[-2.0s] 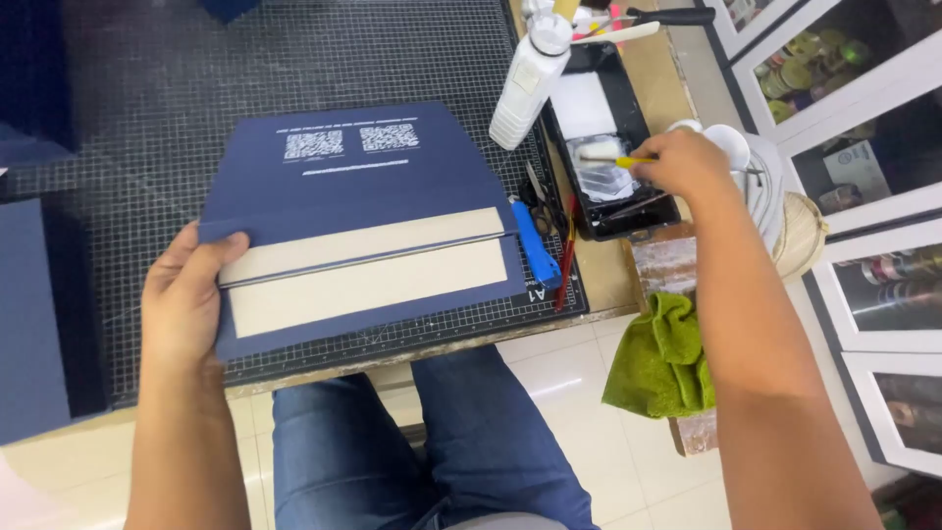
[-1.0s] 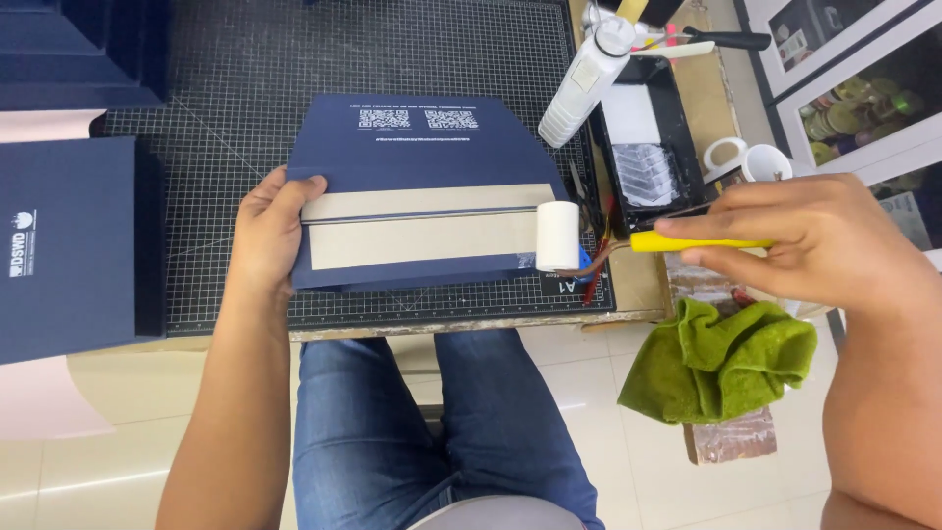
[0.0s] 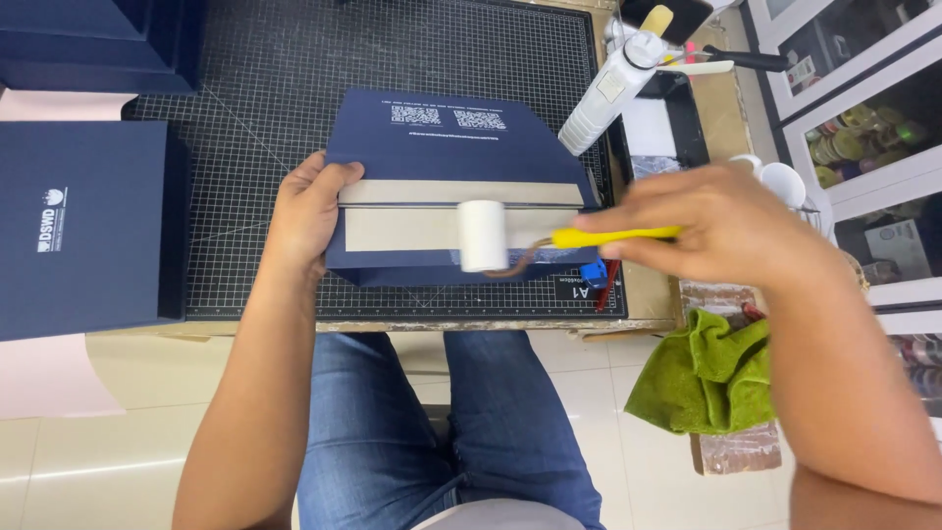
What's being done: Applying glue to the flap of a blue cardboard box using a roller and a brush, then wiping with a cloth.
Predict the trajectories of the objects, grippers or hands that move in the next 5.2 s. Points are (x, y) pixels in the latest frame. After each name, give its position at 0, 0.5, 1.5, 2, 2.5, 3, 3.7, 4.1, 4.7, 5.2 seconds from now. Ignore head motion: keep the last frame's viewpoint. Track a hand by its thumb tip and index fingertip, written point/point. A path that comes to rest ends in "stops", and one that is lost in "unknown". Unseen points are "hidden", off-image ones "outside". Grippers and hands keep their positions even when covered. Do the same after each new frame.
small roller with yellow handle: (556, 238) (598, 249) (680, 243) (662, 252) (658, 236) (621, 237) (591, 235) (432, 225) (447, 221) (583, 222)
left hand: (357, 167)/(359, 161) (355, 166)/(354, 160) (355, 164)/(351, 159) (356, 163)/(352, 162) (357, 163)/(355, 157) (356, 163)/(359, 158) (362, 165)/(372, 166) (357, 162)/(372, 168) stops
right hand: (610, 252)/(572, 225) (653, 264)/(624, 234) (739, 265)/(714, 227) (728, 269)/(698, 238) (716, 259)/(688, 221) (681, 261)/(643, 223) (653, 252)/(606, 213) (492, 227)/(451, 209) (506, 224)/(463, 205) (643, 236)/(597, 194)

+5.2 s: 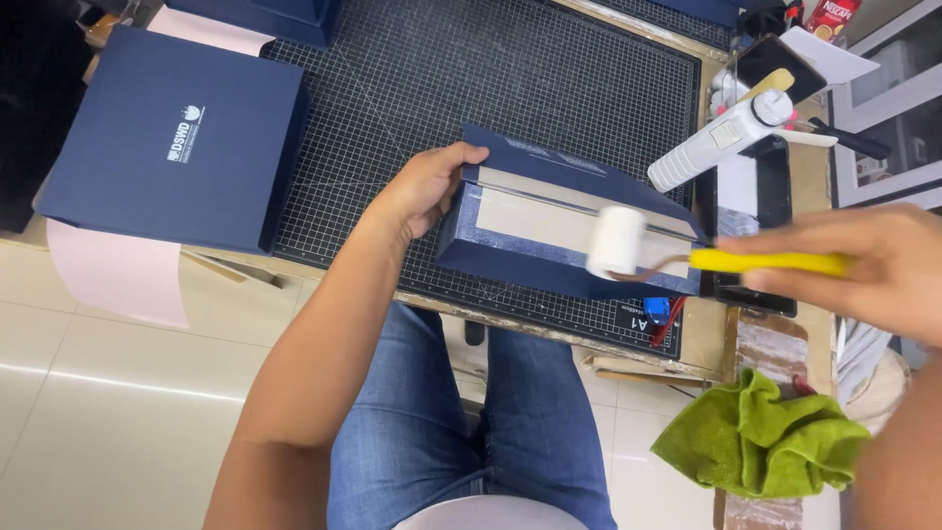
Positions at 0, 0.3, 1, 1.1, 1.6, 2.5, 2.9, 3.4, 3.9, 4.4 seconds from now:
navy cardboard box with QR codes: (567, 211) (569, 214) (569, 216) (568, 215) (566, 213) (552, 216) (542, 213) (539, 213) (539, 210) (514, 207)
small roller with yellow handle: (693, 259) (684, 253) (714, 285) (658, 271) (637, 261) (881, 291) (828, 296) (814, 328) (840, 284) (732, 275)
left hand: (485, 150)/(498, 167) (484, 152)/(492, 170) (484, 150)/(492, 166) (484, 152)/(492, 166) (482, 151)/(486, 166) (469, 150)/(471, 165) (459, 153)/(454, 165) (456, 156)/(445, 167) (456, 154)/(445, 167) (431, 155)/(423, 167)
right hand: (755, 286)/(713, 236) (747, 281)/(703, 232) (778, 324)/(740, 262) (722, 302)/(688, 261) (698, 288)/(663, 253) (922, 332)/(935, 287) (855, 333)/(875, 302) (867, 366)/(862, 323) (867, 328)/(878, 295) (766, 280)/(765, 290)

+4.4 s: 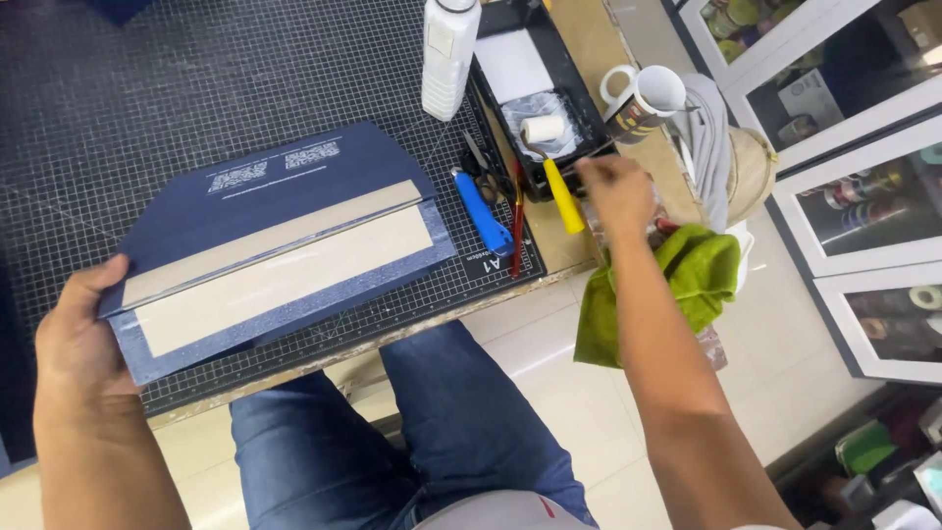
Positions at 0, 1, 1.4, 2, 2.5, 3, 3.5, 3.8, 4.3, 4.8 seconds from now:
navy cardboard box with QR codes: (277, 247) (300, 249) (299, 250) (297, 246) (300, 248) (298, 249) (298, 251) (298, 249) stops
long thin brown glue brush: (592, 155) outside outside outside outside outside outside outside outside outside
left hand: (117, 265)/(125, 279) (137, 265)/(155, 273) stops
right hand: (579, 159)/(590, 165) outside outside outside outside outside outside outside outside outside

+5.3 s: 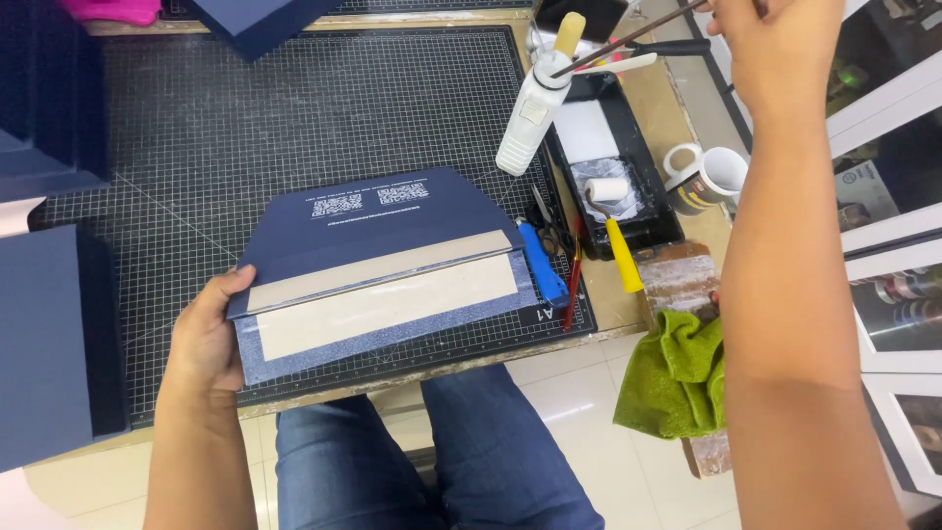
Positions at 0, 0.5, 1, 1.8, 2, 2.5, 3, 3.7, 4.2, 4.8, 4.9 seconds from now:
long thin brown glue brush: (640, 31) (673, 56) (657, 75) (642, 70) (648, 63) (636, 77) (633, 74) (682, 41) (518, 169) (392, 356) (403, 368)
left hand: (249, 270)/(257, 280) (246, 271)/(255, 278) (246, 272)/(254, 280) (245, 272)/(255, 279) (245, 272)/(254, 279) (247, 268)/(255, 276) (250, 264)/(262, 272) (256, 263)/(267, 272) (266, 254)/(281, 260) (269, 252)/(293, 259) (269, 256)/(296, 260)
right hand: outside (767, 40)/(768, 35) (741, 79)/(737, 71) (726, 61)/(699, 67) (731, 47)/(704, 59) (711, 75)/(697, 85) (713, 98)/(694, 102) (779, 83)/(753, 73) (667, 177)/(640, 165) (489, 383)/(459, 373) (505, 387)/(490, 373)

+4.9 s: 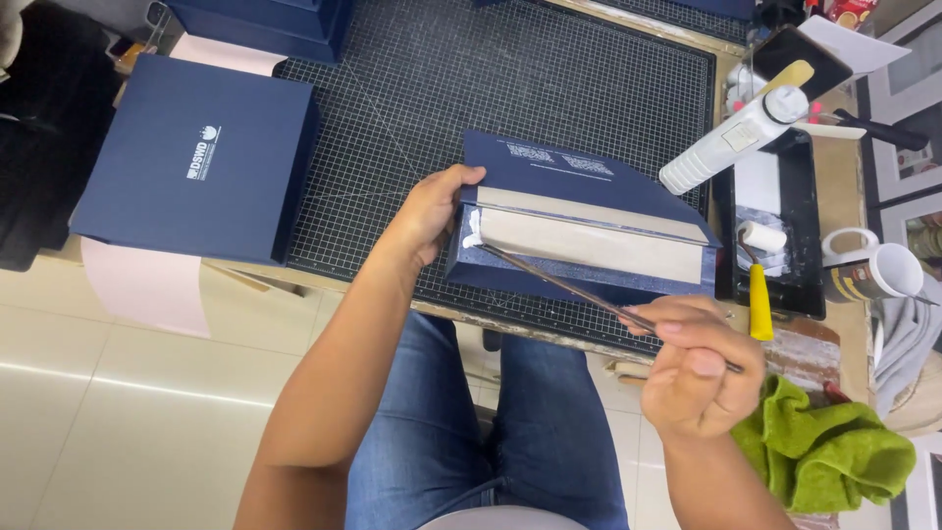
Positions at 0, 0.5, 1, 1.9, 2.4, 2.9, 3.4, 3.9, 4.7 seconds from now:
long thin brown glue brush: (601, 302) (621, 318) (724, 332) (843, 344) (867, 338) (845, 310) (849, 305) outside (799, 90)
left hand: (481, 171)/(492, 185) (481, 171)/(490, 183) (478, 170)/(478, 183) (474, 169)/(474, 181) (469, 168)/(466, 180) (469, 168)/(464, 181) (471, 170)/(467, 180) (470, 171)/(469, 181) (480, 170)/(484, 179)
right hand: (704, 351)/(689, 336) (732, 374)/(719, 352) (846, 387)/(824, 374) outside outside outside outside outside (791, 76)/(800, 76)

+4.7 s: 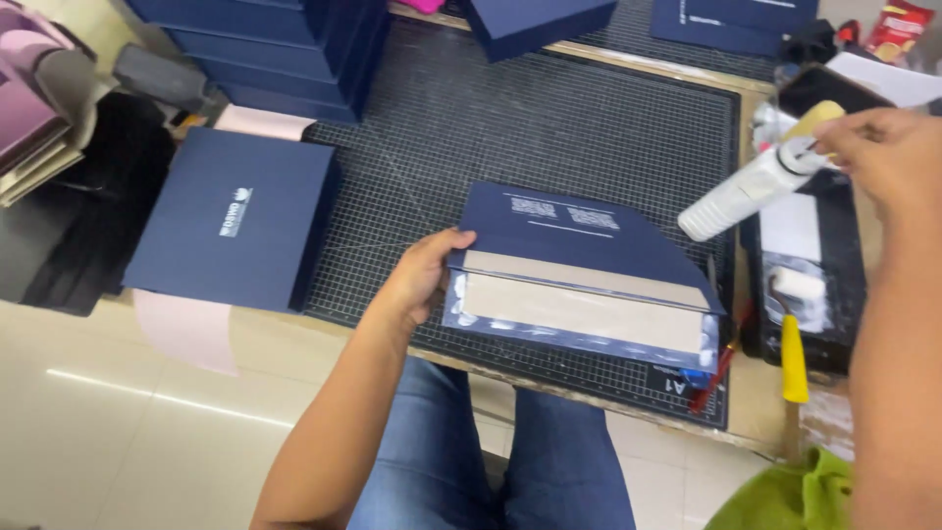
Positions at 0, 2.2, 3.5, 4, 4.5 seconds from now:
long thin brown glue brush: (824, 140) hidden (933, 190) (884, 196) (882, 200)

